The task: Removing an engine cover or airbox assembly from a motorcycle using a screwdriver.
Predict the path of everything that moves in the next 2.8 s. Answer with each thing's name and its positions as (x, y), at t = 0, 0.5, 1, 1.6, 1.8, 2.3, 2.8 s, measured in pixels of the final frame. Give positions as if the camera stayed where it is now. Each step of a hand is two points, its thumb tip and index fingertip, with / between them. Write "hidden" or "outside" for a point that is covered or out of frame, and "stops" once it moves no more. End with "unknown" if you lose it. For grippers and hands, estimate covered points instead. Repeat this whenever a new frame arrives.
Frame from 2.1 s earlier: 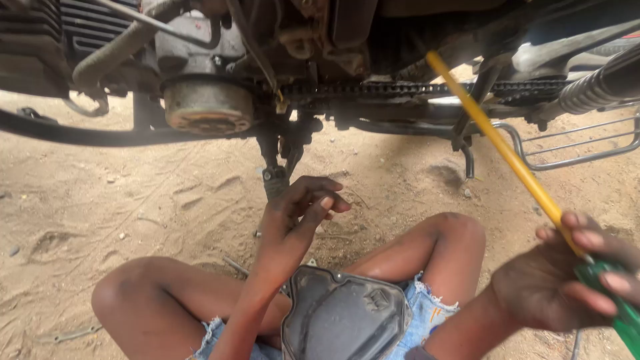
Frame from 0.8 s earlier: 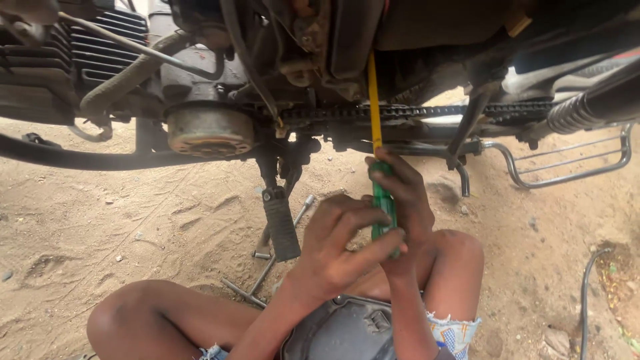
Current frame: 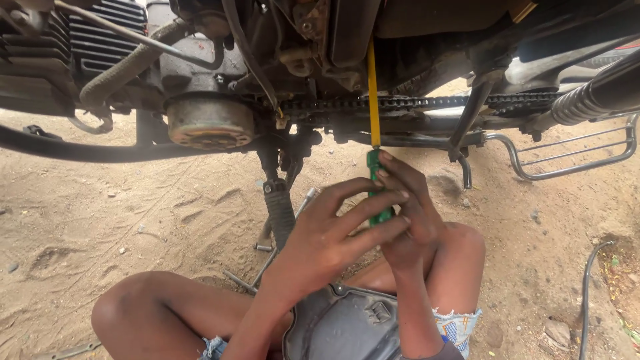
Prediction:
screwdriver with green handle and yellow shaft: (375, 132) (376, 124) (390, 120) (407, 117) (413, 113) (415, 109) (421, 130)
left hand: (376, 244)/(407, 220) (401, 200)/(387, 180) (386, 161)/(394, 136) (404, 157)/(426, 131) (409, 155)/(421, 136) (423, 155)/(437, 136) (419, 182)/(444, 166)
right hand: (377, 191)/(382, 167) (353, 284)/(389, 229) (387, 224)/(397, 216) (417, 220)/(432, 210) (414, 223)/(432, 209) (431, 215)/(442, 207) (429, 195)/(464, 172)

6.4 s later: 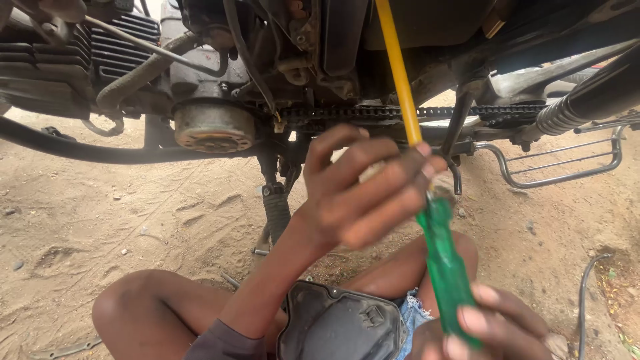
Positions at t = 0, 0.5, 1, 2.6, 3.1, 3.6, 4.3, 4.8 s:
screwdriver with green handle and yellow shaft: (420, 160) (412, 151) (424, 154) (400, 157) (467, 261) (572, 207) (552, 131) (561, 197)
left hand: (439, 177)/(427, 177) (430, 152)/(439, 138) (430, 166)/(458, 155) (424, 141)/(407, 136) (453, 236)/(468, 212) (555, 199)/(589, 166) (537, 138)/(561, 123) (477, 179)/(500, 149)
right hand: (430, 316)/(459, 320) (424, 310)/(479, 288) (443, 280)/(465, 271) (390, 267)/(428, 253) unknown

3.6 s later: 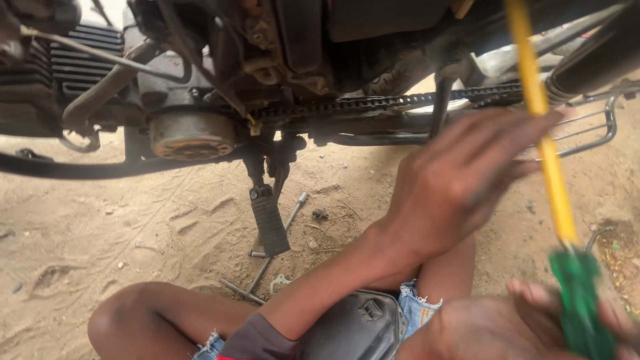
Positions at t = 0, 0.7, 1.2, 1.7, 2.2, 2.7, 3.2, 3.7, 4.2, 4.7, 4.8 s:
screwdriver with green handle and yellow shaft: (556, 185) (532, 107) (550, 175) (492, 271) (502, 276) (501, 272) (505, 271) (493, 270) (485, 277) (486, 299) (477, 328)
small metal fastener: (319, 215) hidden hidden hidden (313, 215) (333, 176) (360, 35) hidden hidden hidden hidden
left hand: (540, 178)/(570, 141) (520, 116)/(542, 98) (463, 162)/(483, 130) (333, 218)/(340, 212) (309, 216)/(315, 209) (350, 186)/(357, 177) (370, 44)/(363, 31) (347, 77)/(351, 60) (353, 55)/(355, 57) (339, 201)/(345, 184) (355, 230)/(360, 214)

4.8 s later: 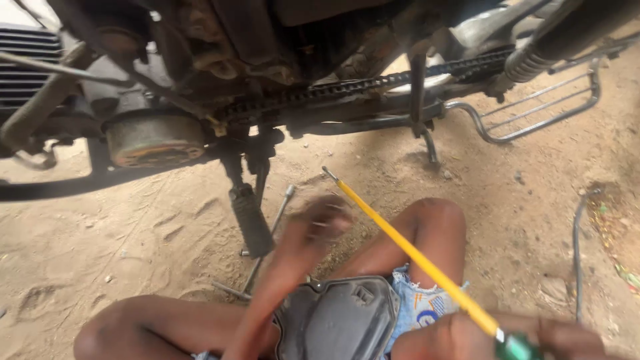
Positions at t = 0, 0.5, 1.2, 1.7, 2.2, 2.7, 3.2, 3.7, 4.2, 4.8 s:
screwdriver with green handle and yellow shaft: (468, 304) (395, 251) (375, 234) (384, 234) (382, 215) (377, 202) (365, 158) (353, 117) (363, 101) (360, 109)
left hand: (340, 213)/(344, 197) (359, 153)/(371, 129) (341, 141)/(353, 120) (348, 143)/(359, 122) (346, 123)/(356, 102) (343, 111)/(354, 91) (341, 104)/(348, 82) (342, 168)/(366, 116) (368, 108)/(362, 93) (377, 135)/(384, 110)
right hand: (499, 272)/(537, 318) (423, 333)/(427, 343) outside/(403, 328) outside/(416, 327) outside/(417, 305) (427, 335)/(406, 285) (382, 246)/(384, 220) (339, 193)/(368, 168) (377, 178)/(402, 170) (371, 192)/(402, 171)

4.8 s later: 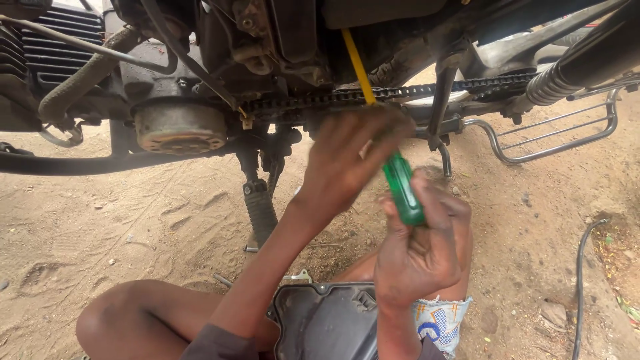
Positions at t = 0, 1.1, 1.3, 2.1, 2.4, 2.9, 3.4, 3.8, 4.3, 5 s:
screwdriver with green handle and yellow shaft: (378, 118) (370, 114) (372, 105) (368, 109) (361, 113) (364, 113) (379, 114) (385, 112) (375, 112) (373, 127)
left hand: (392, 145)/(400, 121) (385, 154)/(379, 141) (395, 157)/(402, 133) (386, 160)/(394, 138) (396, 148)/(371, 136) (383, 158)/(385, 135) (394, 156)/(399, 136) (393, 152)/(403, 127) (390, 160)/(416, 129) (374, 161)/(389, 135)
right hand: (385, 199)/(417, 180) (377, 217)/(411, 187) (385, 207)/(411, 197) (373, 202)/(406, 178) (359, 204)/(391, 188) (362, 208)/(397, 187) (385, 201)/(415, 182) (399, 197)/(433, 174) (385, 196)/(409, 182) (388, 212)/(419, 209)

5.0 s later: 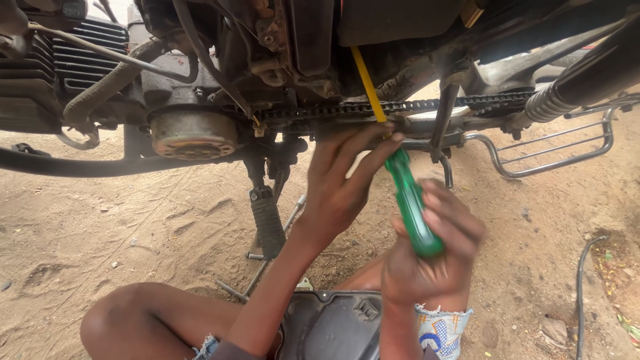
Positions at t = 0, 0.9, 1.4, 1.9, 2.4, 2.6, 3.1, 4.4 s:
screwdriver with green handle and yellow shaft: (385, 130) (431, 179) (465, 219) (494, 231) (522, 242) (486, 211) (438, 182) (488, 222)
left hand: (384, 164)/(400, 139) (352, 112)/(352, 90) (339, 175)/(338, 137) (339, 198)/(336, 158) (330, 198)/(331, 164) (328, 198)/(330, 164) (381, 144)/(360, 96) (353, 140)/(349, 103)
right hand: (398, 212)/(428, 210) (473, 272)/(533, 282) (552, 336)/(622, 350) unknown

